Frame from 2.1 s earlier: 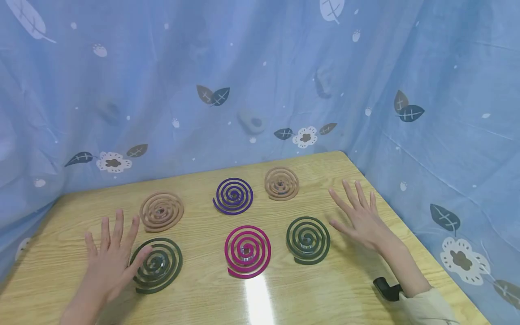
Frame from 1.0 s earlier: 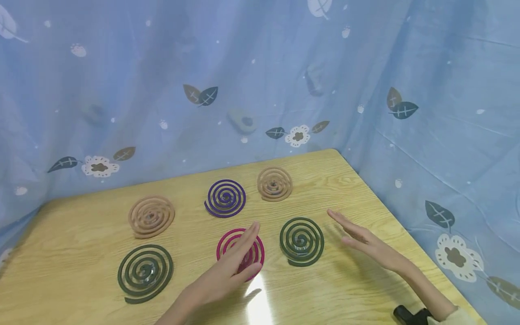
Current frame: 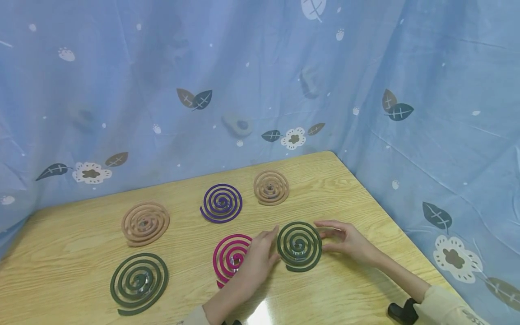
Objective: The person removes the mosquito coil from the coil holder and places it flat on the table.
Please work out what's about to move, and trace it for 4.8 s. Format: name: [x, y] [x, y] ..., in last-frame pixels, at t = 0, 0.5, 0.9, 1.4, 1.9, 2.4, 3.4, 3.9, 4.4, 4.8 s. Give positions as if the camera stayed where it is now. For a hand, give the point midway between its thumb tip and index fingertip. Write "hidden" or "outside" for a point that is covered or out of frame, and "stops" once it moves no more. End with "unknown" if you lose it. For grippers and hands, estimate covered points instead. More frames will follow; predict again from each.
dark green mosquito coil: [299, 246] [298, 244] [297, 245] [298, 244] [299, 243] [300, 241] [310, 237] [320, 237] [330, 242] [335, 242]
left hand: [280, 242] [283, 242] [283, 244] [283, 243] [283, 244] [285, 242] [296, 239] [307, 241] [315, 245] [321, 245]
right hand: [321, 237] [319, 239] [317, 240] [317, 241] [318, 239] [320, 237] [331, 233] [341, 233] [349, 238] [355, 238]

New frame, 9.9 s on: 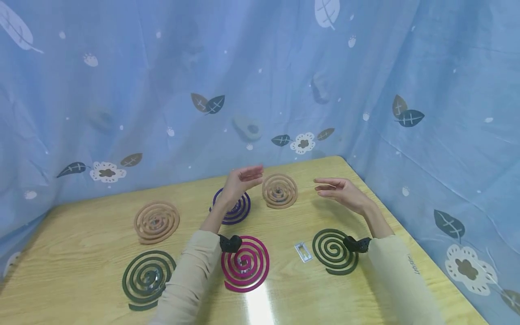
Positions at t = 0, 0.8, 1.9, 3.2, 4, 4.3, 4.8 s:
tan mosquito coil: [279, 190] [279, 190] [280, 191] [286, 188] [295, 189] [300, 190] [306, 193]
left hand: [263, 175] [267, 188] [267, 189] [273, 187] [282, 188] [288, 189] [293, 193]
right hand: [320, 188] [301, 187] [298, 187] [303, 185] [312, 186] [317, 187] [324, 191]

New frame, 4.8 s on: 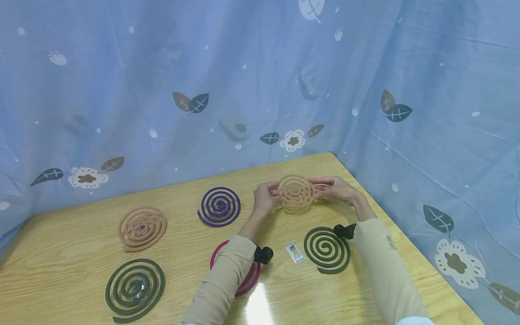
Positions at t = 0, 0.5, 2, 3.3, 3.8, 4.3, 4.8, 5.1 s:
left hand: [283, 193] [288, 195] [289, 197] [290, 198] [292, 191] [277, 194] [243, 221] [222, 242]
right hand: [314, 189] [318, 192] [318, 193] [320, 194] [324, 187] [314, 187] [291, 217] [276, 243]

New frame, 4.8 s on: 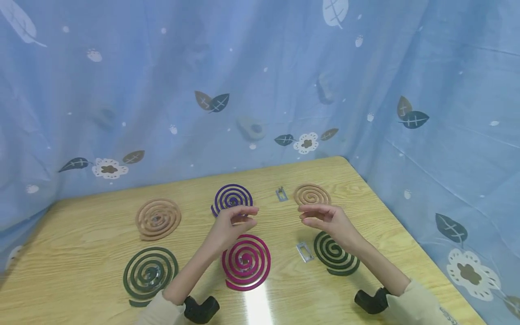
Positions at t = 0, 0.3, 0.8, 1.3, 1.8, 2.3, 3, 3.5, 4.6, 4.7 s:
magenta mosquito coil: [246, 262] [246, 262] [246, 262] [246, 262] [246, 263] [243, 263] [242, 262] [244, 259] [259, 260] [260, 260]
left hand: [258, 219] [238, 238] [224, 257] [228, 259] [228, 261] [226, 263] [224, 263] [225, 261] [242, 262] [243, 263]
right hand: [304, 217] [289, 242] [281, 257] [272, 256] [266, 259] [264, 259] [264, 259] [266, 257] [281, 256] [282, 256]

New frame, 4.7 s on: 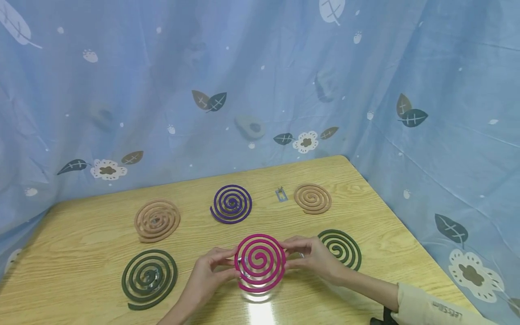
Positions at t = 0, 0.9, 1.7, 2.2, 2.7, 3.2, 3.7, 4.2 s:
magenta mosquito coil: [260, 262] [271, 263] [274, 265] [275, 265] [277, 268] stops
left hand: [242, 265] [253, 264] [256, 267] [258, 269] stops
right hand: [282, 258] [293, 259] [296, 261] [297, 261] [299, 267] stops

